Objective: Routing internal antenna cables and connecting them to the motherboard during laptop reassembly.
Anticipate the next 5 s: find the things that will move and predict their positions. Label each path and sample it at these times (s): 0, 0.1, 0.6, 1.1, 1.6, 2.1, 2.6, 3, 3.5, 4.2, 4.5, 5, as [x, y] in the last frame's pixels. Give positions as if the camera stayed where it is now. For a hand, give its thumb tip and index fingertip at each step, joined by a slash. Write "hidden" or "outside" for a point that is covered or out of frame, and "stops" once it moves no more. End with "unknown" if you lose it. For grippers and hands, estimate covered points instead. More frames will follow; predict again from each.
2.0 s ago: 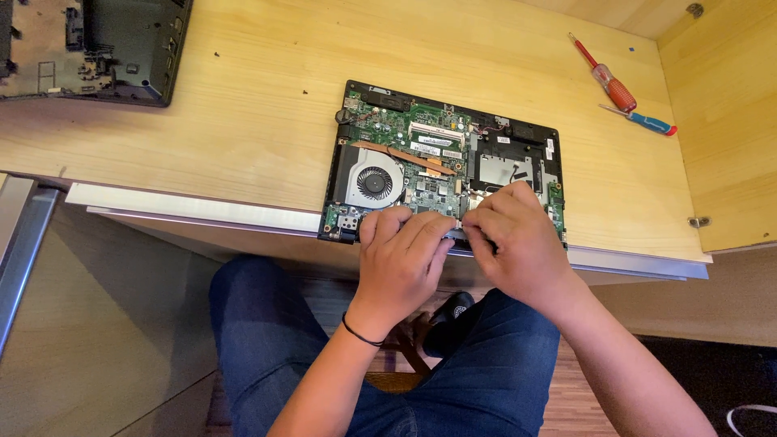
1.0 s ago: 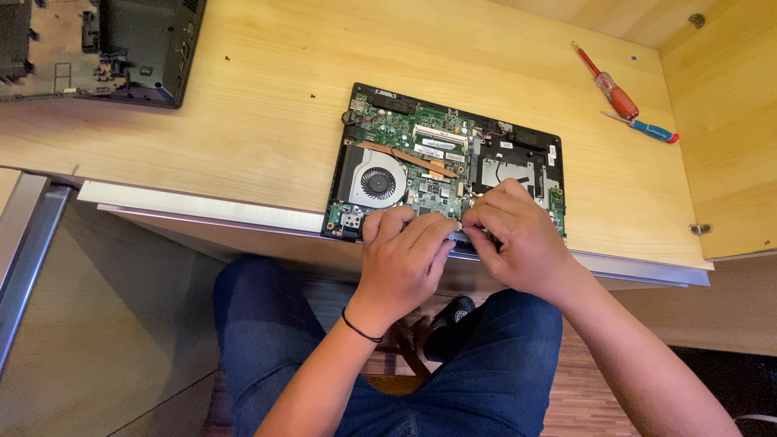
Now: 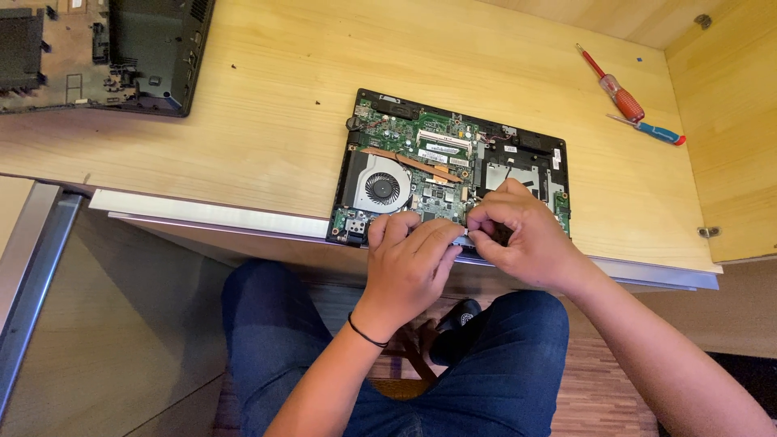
open laptop with exposed motherboard: [456, 176] [456, 176] [456, 176] [456, 176] [456, 176] [456, 176] [456, 176] [456, 176] [456, 176] [464, 186] [476, 178] [497, 181]
thin black cable with white connector: [501, 195] [503, 194] [500, 196] [510, 207] [514, 210] [511, 211] [511, 208] [511, 199] [512, 203] [531, 218] [531, 218] [580, 181]
left hand: [455, 243]/[461, 231] [457, 244]/[460, 232] [457, 243]/[459, 231] [459, 249]/[468, 234] [459, 249]/[468, 233] [459, 250]/[468, 235] [458, 249]/[467, 234] [459, 247]/[467, 233] [459, 249]/[469, 231] [467, 248]/[484, 225] [513, 239]/[530, 217] [529, 216]/[543, 202]
right hand: [472, 236]/[471, 237] [472, 236]/[471, 236] [474, 233]/[479, 234] [476, 237]/[479, 238] [476, 239]/[479, 240] [474, 239]/[479, 240] [474, 238]/[477, 238] [474, 237]/[472, 236] [475, 234]/[476, 236] [523, 254]/[531, 240] [568, 208]/[581, 202] [540, 219]/[549, 214]

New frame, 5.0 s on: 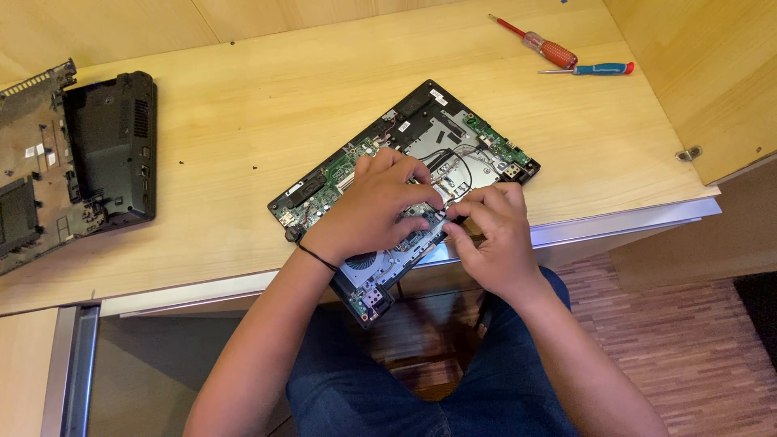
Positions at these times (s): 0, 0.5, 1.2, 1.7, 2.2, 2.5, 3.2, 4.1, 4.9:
right hand: [444, 223]/[448, 217] [444, 218]/[444, 215] [455, 215]/[451, 208] [444, 196]/[443, 206] [445, 197]/[448, 206] [448, 199]/[451, 206] [445, 192]/[448, 201] [435, 224]/[447, 214] [431, 224]/[444, 210]

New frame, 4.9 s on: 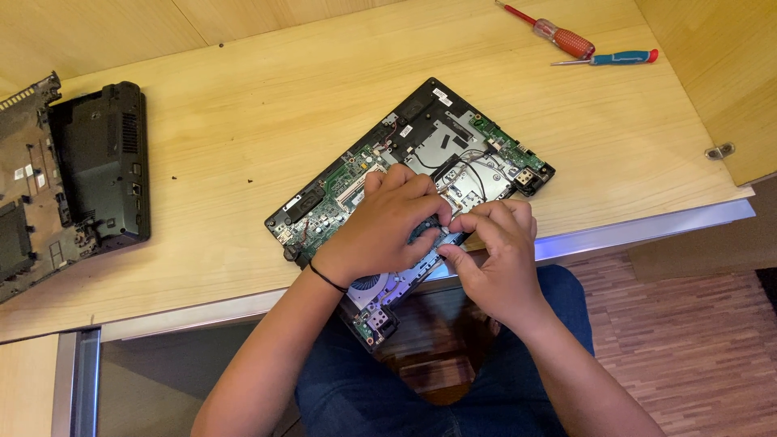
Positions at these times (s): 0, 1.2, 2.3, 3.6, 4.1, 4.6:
right hand: [438, 246]/[452, 231] [447, 241]/[452, 232] [449, 220]/[457, 226] [457, 220]/[446, 228] [459, 238]/[453, 230] [469, 234]/[453, 230]

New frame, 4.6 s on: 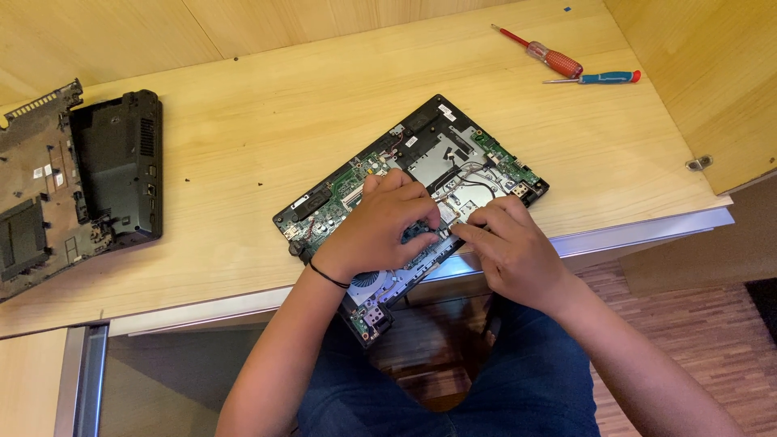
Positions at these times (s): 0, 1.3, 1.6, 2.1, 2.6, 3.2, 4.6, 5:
left hand: [438, 239]/[432, 230] [442, 238]/[443, 229] [443, 238]/[444, 228] [443, 238]/[447, 232] [444, 238]/[449, 234] [446, 237]/[449, 235] [444, 238]/[444, 228] [443, 237]/[445, 229]
right hand: [467, 238]/[452, 233] [465, 221]/[461, 222] [467, 220]/[461, 223] [467, 220]/[463, 222] [466, 220]/[462, 220] [458, 225]/[455, 225] stops

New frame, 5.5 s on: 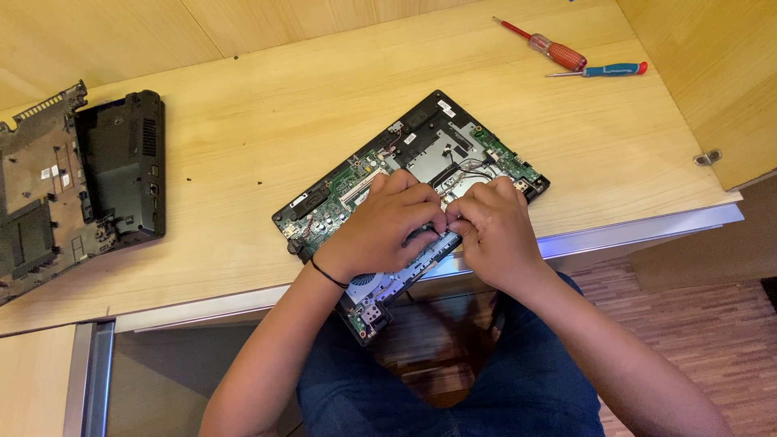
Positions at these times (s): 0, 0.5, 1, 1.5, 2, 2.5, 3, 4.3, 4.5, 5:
right hand: [453, 220]/[452, 226] [455, 219]/[453, 226] [457, 217]/[453, 227] [456, 218]/[452, 226] [457, 218]/[451, 226] [457, 218]/[451, 227] [457, 219]/[451, 226] [455, 221]/[453, 229] [461, 225]/[459, 222] [440, 251]/[451, 236]

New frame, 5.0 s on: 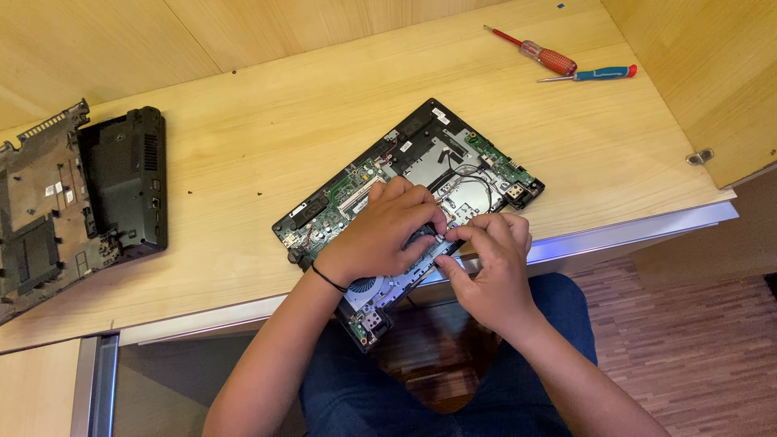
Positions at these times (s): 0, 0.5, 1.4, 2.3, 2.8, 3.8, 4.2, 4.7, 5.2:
open laptop with exposed motherboard: [407, 217] [407, 217] [407, 205] [385, 233] stops
thin black cable with white connector: [487, 193] [488, 193] [488, 192] [441, 239] [454, 148] [441, 151] [443, 147] [440, 150] [437, 150]
left hand: [433, 242]/[436, 231] [434, 243]/[435, 232] [399, 305]/[414, 280] [270, 271]/[283, 262] [279, 275]/[281, 259] [289, 279]/[285, 263] [290, 282]/[289, 263] [293, 281]/[281, 252] [295, 283]/[282, 252]
right hand: [437, 257]/[448, 241] [452, 242]/[450, 238] [483, 219]/[487, 226] [422, 239]/[417, 237] [451, 127]/[458, 120] [424, 164]/[420, 164] [426, 161]/[421, 161] [423, 164]/[423, 165] [422, 165]/[423, 168]

